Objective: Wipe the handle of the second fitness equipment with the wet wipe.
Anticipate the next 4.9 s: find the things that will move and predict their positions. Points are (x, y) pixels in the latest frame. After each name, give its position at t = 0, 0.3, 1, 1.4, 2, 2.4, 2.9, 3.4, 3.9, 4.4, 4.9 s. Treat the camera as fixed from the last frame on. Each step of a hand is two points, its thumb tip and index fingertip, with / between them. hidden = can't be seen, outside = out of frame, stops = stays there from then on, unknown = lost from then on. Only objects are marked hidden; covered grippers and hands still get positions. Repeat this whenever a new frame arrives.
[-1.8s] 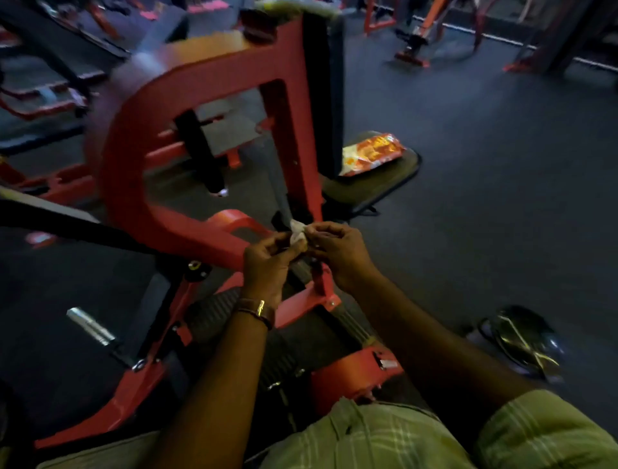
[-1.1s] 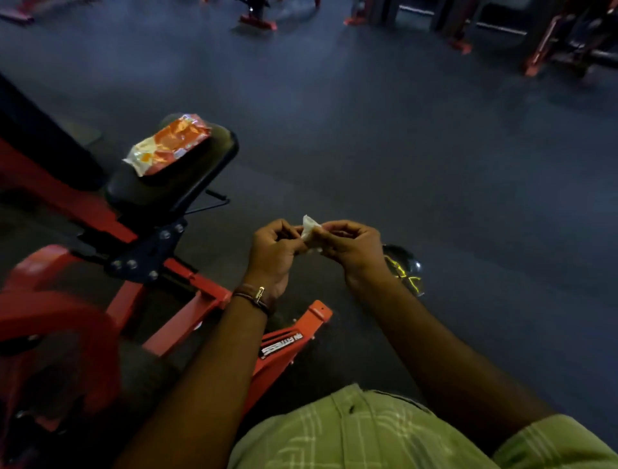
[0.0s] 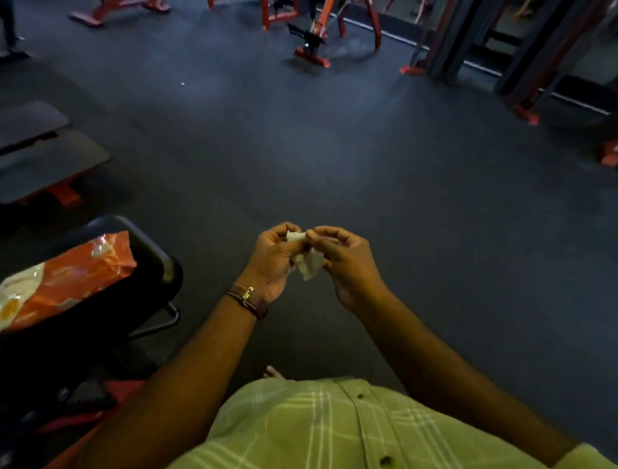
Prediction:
white wet wipe: (305, 255) (259, 177) (168, 98) (82, 98) outside outside outside outside outside outside hidden
left hand: (300, 238)/(305, 231) (254, 146)/(261, 155) (161, 94)/(156, 94) (68, 86)/(71, 97) outside outside outside outside outside outside unknown

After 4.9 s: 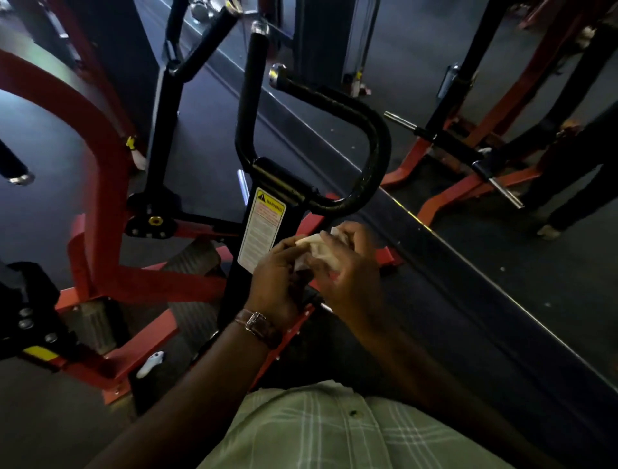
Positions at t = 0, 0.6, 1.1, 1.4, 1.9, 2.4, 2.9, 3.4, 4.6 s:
white wet wipe: (321, 249) (311, 206) (317, 201) (309, 202) (330, 201) (326, 193) (348, 223) (314, 203) (372, 205)
left hand: (306, 249)/(314, 243) (290, 201)/(327, 203) (299, 196)/(329, 201) (303, 195)/(328, 203) (305, 208)/(324, 210) (309, 208)/(325, 210) (316, 215)/(330, 219) (301, 207)/(329, 203) (334, 210)/(339, 197)
right hand: (315, 253)/(322, 236) (324, 207)/(324, 206) (329, 201)/(333, 207) (316, 206)/(319, 204) (324, 208)/(316, 206) (320, 201)/(317, 195) (340, 223)/(343, 212) (308, 220)/(307, 200) (360, 213)/(365, 200)

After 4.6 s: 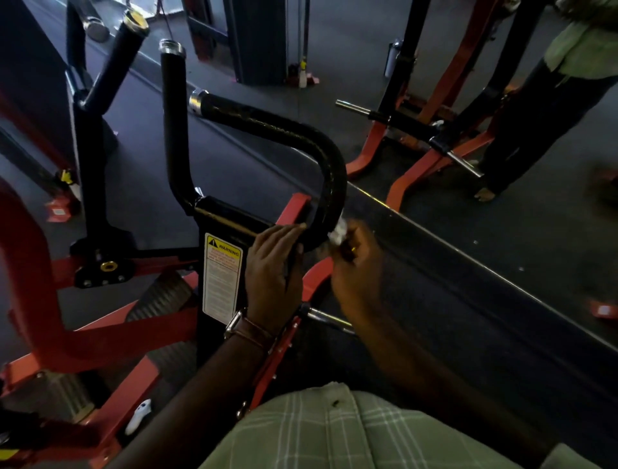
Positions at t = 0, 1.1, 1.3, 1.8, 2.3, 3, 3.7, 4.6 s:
white wet wipe: (338, 231) (327, 178) (334, 197) (353, 201) (350, 184) (311, 143) (340, 156) (307, 137)
left hand: (298, 245)/(300, 228) (298, 247)/(301, 227) (306, 240)/(308, 227) (314, 209)/(325, 195) (319, 167)/(335, 186) (303, 169)/(312, 177) (286, 156)/(288, 143) (252, 135)/(252, 134)
right hand: (327, 241)/(330, 227) (320, 196)/(321, 175) (333, 225)/(336, 206) (342, 214)/(342, 211) (335, 199)/(340, 197) (323, 158)/(324, 146) (332, 171)/(332, 153) (313, 146)/(315, 129)

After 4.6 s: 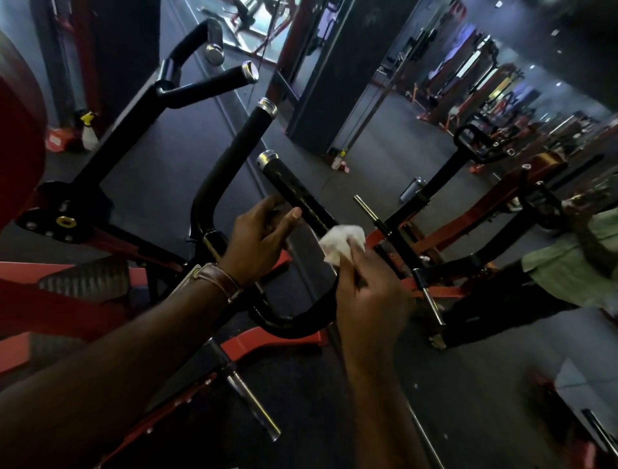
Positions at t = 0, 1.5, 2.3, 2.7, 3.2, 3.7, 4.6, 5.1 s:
white wet wipe: (342, 243) (297, 193) (322, 196) (291, 177) (285, 178) (299, 181) (279, 155) (252, 164)
left hand: (294, 210)/(293, 207) (290, 212)/(291, 195) (278, 202)/(285, 195) (273, 202)/(281, 192) (265, 198)/(275, 189) (266, 199)/(260, 171) (264, 219)/(259, 181) (265, 217)/(243, 174)
right hand: (343, 253)/(352, 240) (300, 243)/(311, 208) (321, 204)/(312, 221) (289, 221)/(301, 189) (280, 201)/(295, 171) (298, 175)/(305, 185) (275, 153)/(292, 160) (257, 151)/(257, 162)

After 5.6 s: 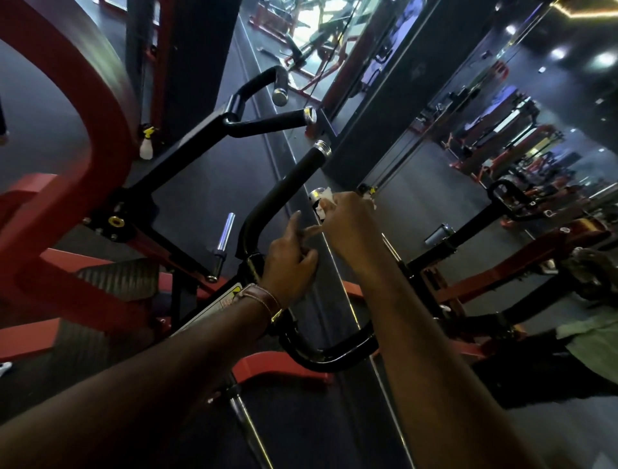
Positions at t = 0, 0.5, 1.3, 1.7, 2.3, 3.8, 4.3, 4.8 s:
white wet wipe: (324, 202) (346, 218) (365, 262) (290, 256) (239, 220) hidden hidden (283, 191)
left hand: (309, 249)/(301, 210) (320, 253)/(326, 246) (322, 256)/(325, 258) (272, 277)/(246, 245) (261, 289)/(255, 259) unknown
right hand: (321, 203)/(323, 214) (345, 214)/(342, 229) (362, 288)/(364, 266) (282, 263)/(284, 243) (244, 229)/(245, 226) unknown

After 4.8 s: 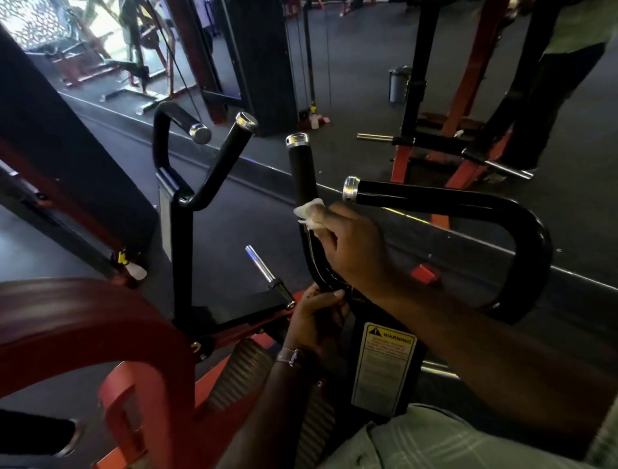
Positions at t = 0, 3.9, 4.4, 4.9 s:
white wet wipe: (310, 214) hidden hidden (294, 144)

